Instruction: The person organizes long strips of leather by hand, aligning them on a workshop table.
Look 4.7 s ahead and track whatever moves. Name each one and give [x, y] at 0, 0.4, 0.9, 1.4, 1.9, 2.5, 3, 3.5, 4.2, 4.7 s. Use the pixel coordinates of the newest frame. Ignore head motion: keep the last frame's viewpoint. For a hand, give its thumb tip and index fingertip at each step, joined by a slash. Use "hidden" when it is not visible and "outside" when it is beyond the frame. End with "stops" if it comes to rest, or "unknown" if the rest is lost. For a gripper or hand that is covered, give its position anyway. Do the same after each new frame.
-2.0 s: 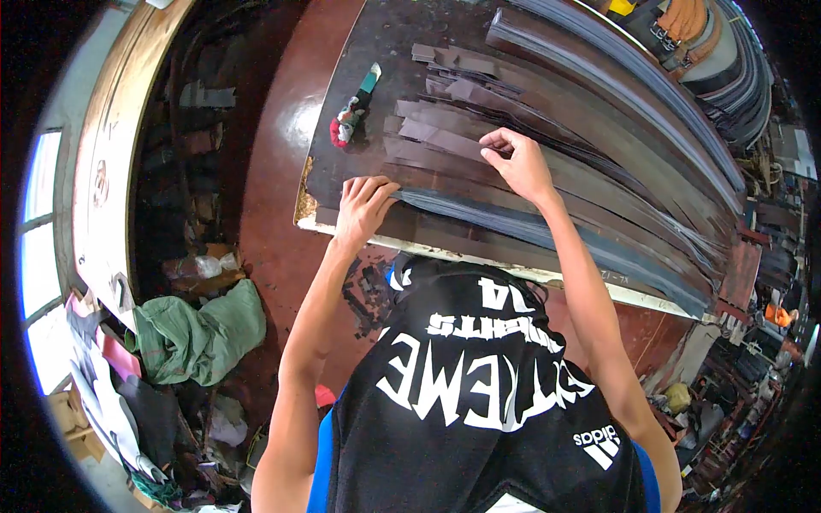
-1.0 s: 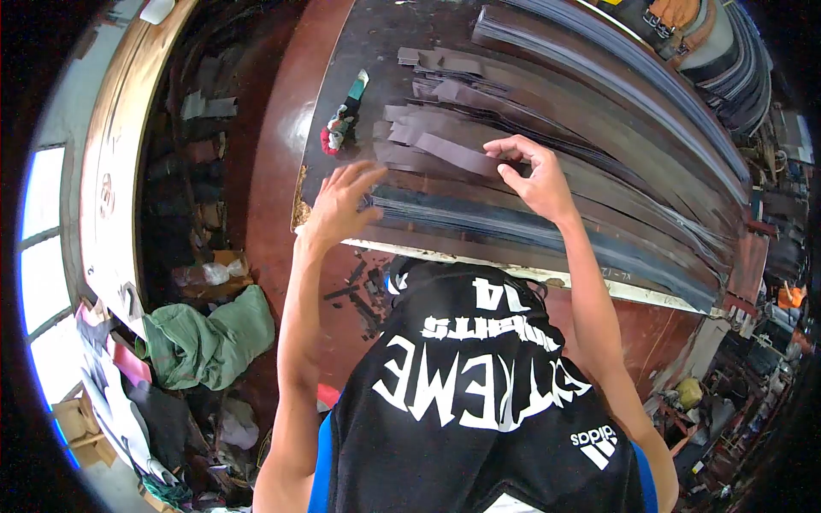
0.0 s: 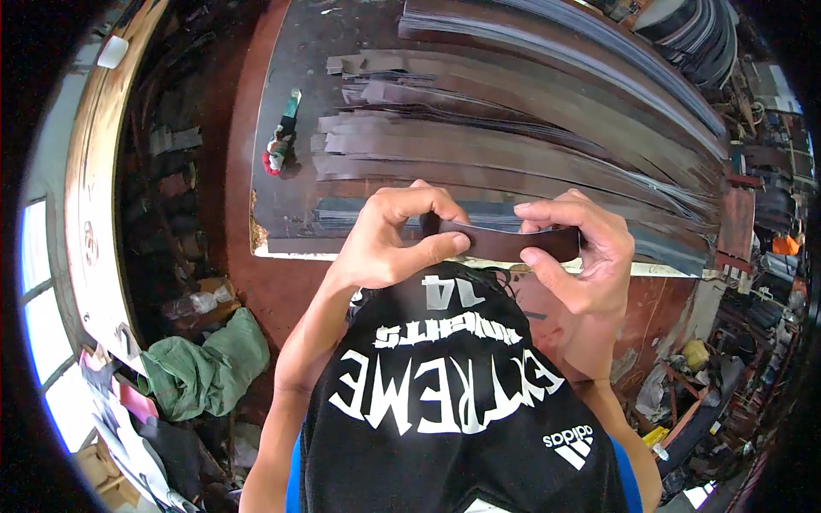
long dark brown leather strip: [545, 244] [544, 239] [546, 223] [516, 217] [544, 207] [524, 205] [554, 126] [673, 205] [613, 230] [620, 229]
left hand: [461, 244]/[458, 232] [456, 245]/[461, 234] [410, 222]/[416, 190] [362, 209]/[366, 188] [336, 188]/[336, 173] [291, 155]/[284, 129] [470, 161]/[472, 144] [279, 151]/[298, 117] [296, 204]/[312, 167] [287, 196]/[302, 163]
right hand: [530, 252]/[524, 211] [528, 246]/[521, 212] [517, 224]/[515, 200] [496, 219]/[495, 201] [459, 213]/[464, 196] [416, 216]/[418, 198] unknown

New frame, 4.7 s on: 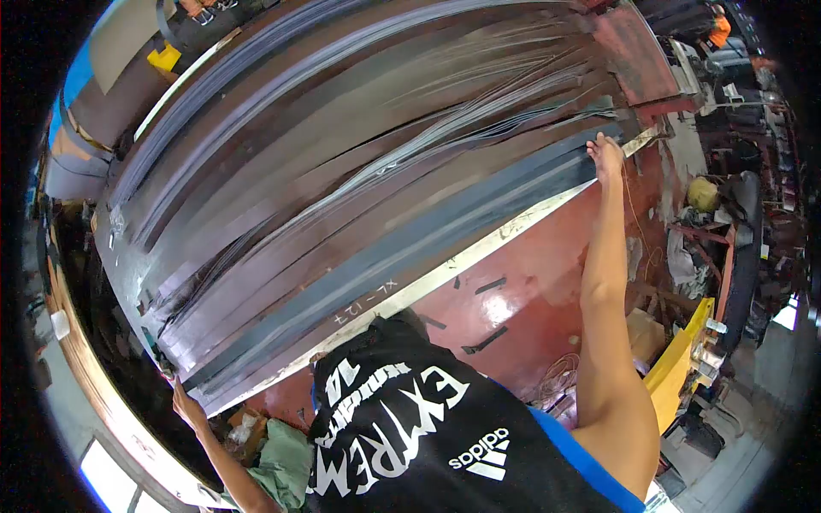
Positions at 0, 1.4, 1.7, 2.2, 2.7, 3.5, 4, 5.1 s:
long dark brown leather strip: [382, 255] [386, 249] [378, 236] [287, 18] outside [478, 206] [364, 307] [364, 311]
left hand: [181, 393]/[172, 373] [186, 392]/[179, 374] [165, 381]/[164, 377] [87, 301]/[88, 304] [74, 258]/[73, 262] [153, 389]/[153, 386] [192, 404]/[191, 404] [218, 412]/[210, 407]
right hand: [597, 130]/[596, 137] [618, 127]/[611, 128] [636, 91]/[632, 90] outside outside [683, 109]/[699, 113] [666, 170]/[662, 161] [635, 159]/[631, 154]

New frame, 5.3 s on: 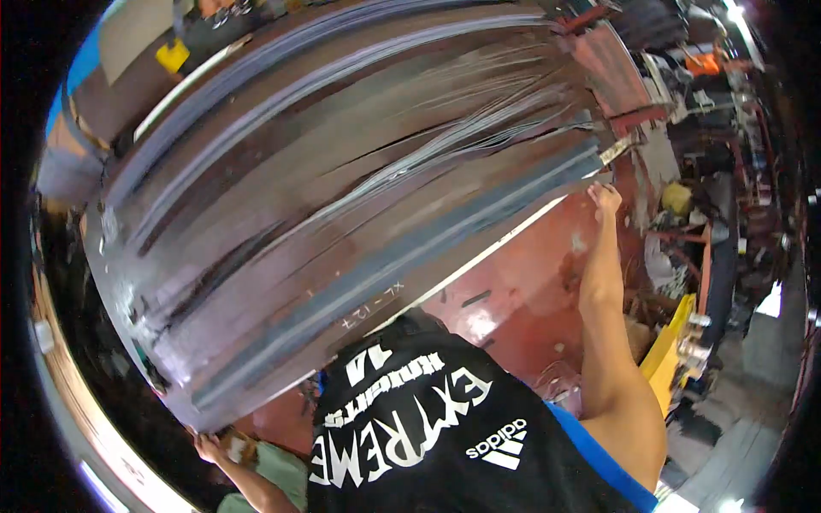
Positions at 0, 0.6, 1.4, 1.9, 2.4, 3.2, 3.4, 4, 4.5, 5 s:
long dark brown leather strip: [410, 292] [411, 308] [438, 281] [423, 290] [420, 293] [414, 293] [411, 297] [425, 290] [267, 167] [277, 81]
left hand: [199, 431]/[194, 429] [204, 413]/[202, 410] [205, 405]/[203, 401] [205, 417]/[204, 413] [203, 415]/[203, 412] [200, 420]/[201, 416] [200, 422]/[201, 419] [198, 435]/[200, 432] [108, 372]/[111, 372] [112, 255]/[112, 256]
right hand: [594, 182]/[597, 182] [603, 195]/[608, 195] [600, 181]/[605, 179] [594, 181]/[599, 182] [601, 194]/[597, 195] [571, 187]/[571, 185] [573, 184]/[571, 185] [601, 174]/[604, 173] [644, 40]/[644, 40] [621, 2]/[621, 4]

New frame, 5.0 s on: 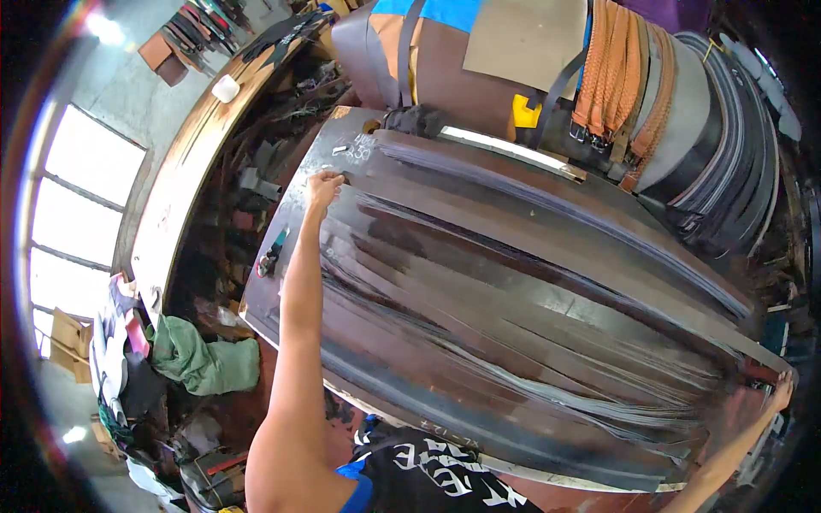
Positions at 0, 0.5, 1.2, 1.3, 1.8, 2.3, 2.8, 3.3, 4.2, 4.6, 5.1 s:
long dark brown leather strip: [571, 251] [582, 261] [639, 298] [645, 290] [638, 283] [639, 280] [632, 273] [607, 222] [568, 200] [566, 198] [564, 187]
left hand: [342, 177]/[341, 175] [356, 184]/[355, 181] [362, 182]/[359, 180] [367, 181]/[363, 179] [365, 182]/[362, 181] [354, 184]/[350, 183] [331, 155]/[329, 151] [347, 122]/[345, 121] [370, 128]/[369, 127] [365, 133]/[366, 132] [300, 183]/[301, 179]
right hand: [791, 376]/[791, 375] [778, 365]/[779, 362] [758, 351]/[758, 351] [753, 347]/[753, 347] [743, 346]/[744, 348] [746, 350]/[748, 350] [777, 355]/[781, 348] [771, 317]/[771, 314] [772, 322]/[770, 316] [762, 328]/[760, 327] [707, 376]/[710, 366]

